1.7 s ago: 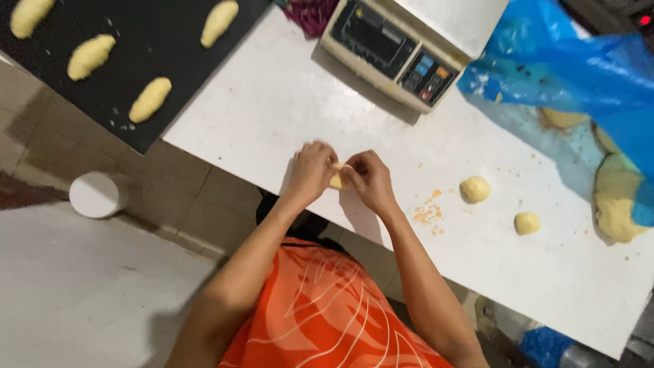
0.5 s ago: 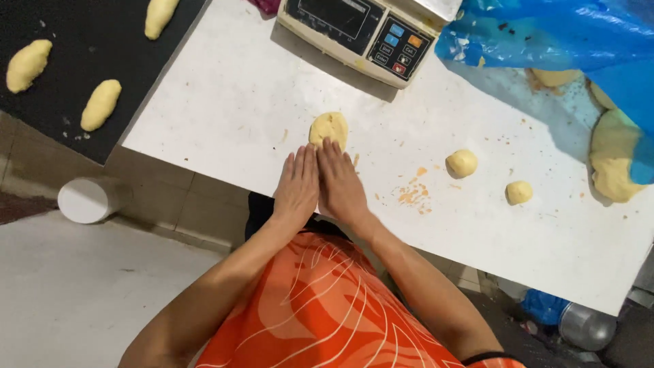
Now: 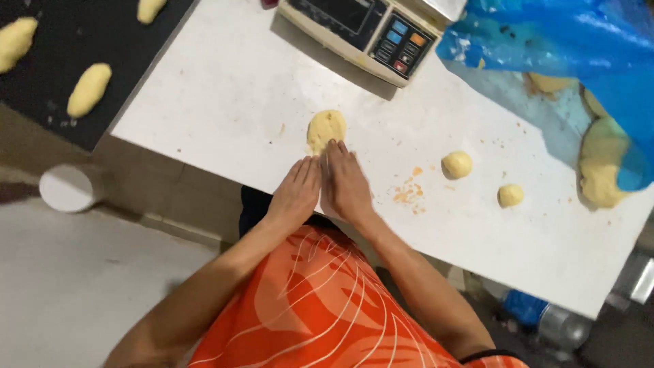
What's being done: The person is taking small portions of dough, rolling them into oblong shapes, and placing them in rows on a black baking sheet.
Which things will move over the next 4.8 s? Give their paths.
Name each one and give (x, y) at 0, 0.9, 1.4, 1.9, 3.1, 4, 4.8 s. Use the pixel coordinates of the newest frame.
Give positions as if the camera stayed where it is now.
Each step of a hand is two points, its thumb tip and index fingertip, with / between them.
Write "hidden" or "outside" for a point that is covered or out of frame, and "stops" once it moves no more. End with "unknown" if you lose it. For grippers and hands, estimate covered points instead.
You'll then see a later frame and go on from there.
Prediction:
yellow dough piece: (327, 132) (328, 119) (325, 123) (334, 131) (330, 145) (318, 166) (320, 161)
left hand: (316, 189)/(320, 170) (331, 141)/(335, 126) (326, 155)/(332, 133) (327, 149)/(327, 134) (328, 175)/(331, 158) (314, 106)/(304, 82) (308, 165)/(305, 148)
right hand: (336, 182)/(333, 156) (347, 133)/(335, 116) (335, 153)/(329, 132) (347, 150)/(339, 135) (336, 179)/(330, 158) (341, 108)/(347, 85) (324, 169)/(333, 146)

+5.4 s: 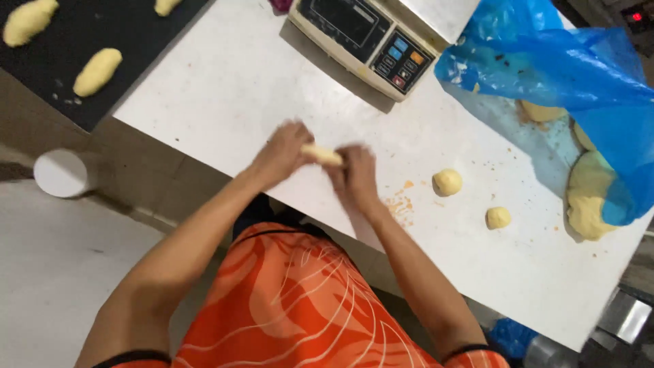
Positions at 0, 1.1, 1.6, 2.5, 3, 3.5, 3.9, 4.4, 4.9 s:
yellow dough piece: (322, 155) (320, 170) (317, 166) (313, 170) (313, 180) outside outside outside outside
left hand: (314, 172)/(313, 155) (309, 188)/(315, 163) (306, 180)/(307, 162) (291, 166)/(294, 159) (303, 185)/(304, 168) outside outside outside (81, 93)/(59, 71)
right hand: (324, 178)/(333, 162) (320, 192)/(327, 172) (318, 188)/(326, 166) (345, 183)/(353, 169) (314, 187)/(313, 169) outside outside outside (54, 59)/(35, 38)

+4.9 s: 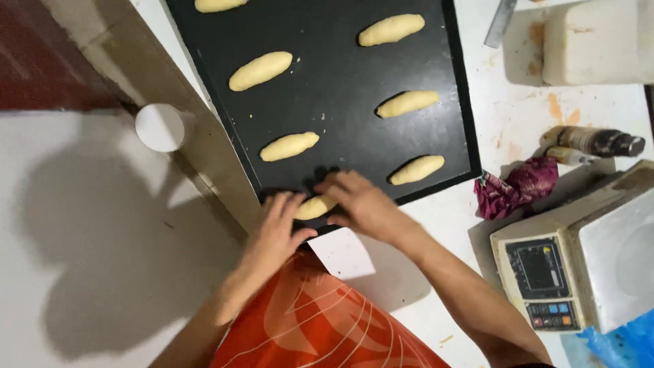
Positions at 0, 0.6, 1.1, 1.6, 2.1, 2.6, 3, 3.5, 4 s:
yellow dough piece: outside outside outside (473, 367) (459, 361) (444, 356) (432, 351) (424, 347) (445, 336)
left hand: (311, 221)/(302, 192) (346, 242)/(330, 207) outside outside/(478, 363) (390, 323)/(406, 309) (352, 313)/(341, 307) (404, 347)/(409, 337) (427, 341)/(426, 330) (411, 350)/(426, 336)
right hand: (321, 211)/(316, 187) (369, 280)/(385, 232) outside outside/(483, 357) (469, 317)/(506, 316) (443, 316)/(472, 299) (479, 334)/(484, 321) (433, 351)/(434, 343) (419, 361)/(440, 348)

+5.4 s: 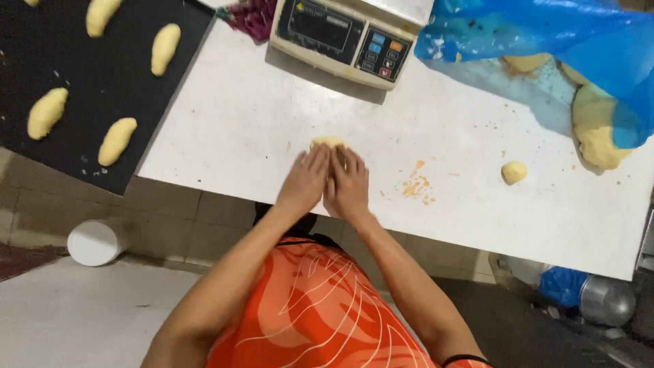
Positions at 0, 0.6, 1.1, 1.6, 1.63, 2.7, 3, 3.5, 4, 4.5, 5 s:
yellow dough piece: (328, 144) (330, 157) (335, 161) (336, 174) (333, 179) (324, 190) (326, 176) (325, 190) (317, 184) (317, 190) (316, 184)
left hand: (328, 181)/(332, 161) (329, 184)/(331, 167) (327, 182)/(329, 169) (331, 150)/(326, 139) (330, 145)/(323, 130) (310, 189)/(314, 177) (315, 180)/(310, 170) (317, 190)/(315, 173) (320, 136)/(310, 107) (313, 164)/(307, 156) (307, 198)/(306, 183)
right hand: (334, 178)/(331, 158) (335, 183)/(331, 163) (341, 185)/(334, 171) (354, 174)/(347, 168) (362, 159)/(354, 151) (326, 186)/(332, 175) (334, 185)/(342, 169) (320, 196)/(326, 178) (350, 141)/(362, 124) (338, 162)/(352, 135) (331, 200)/(334, 182)

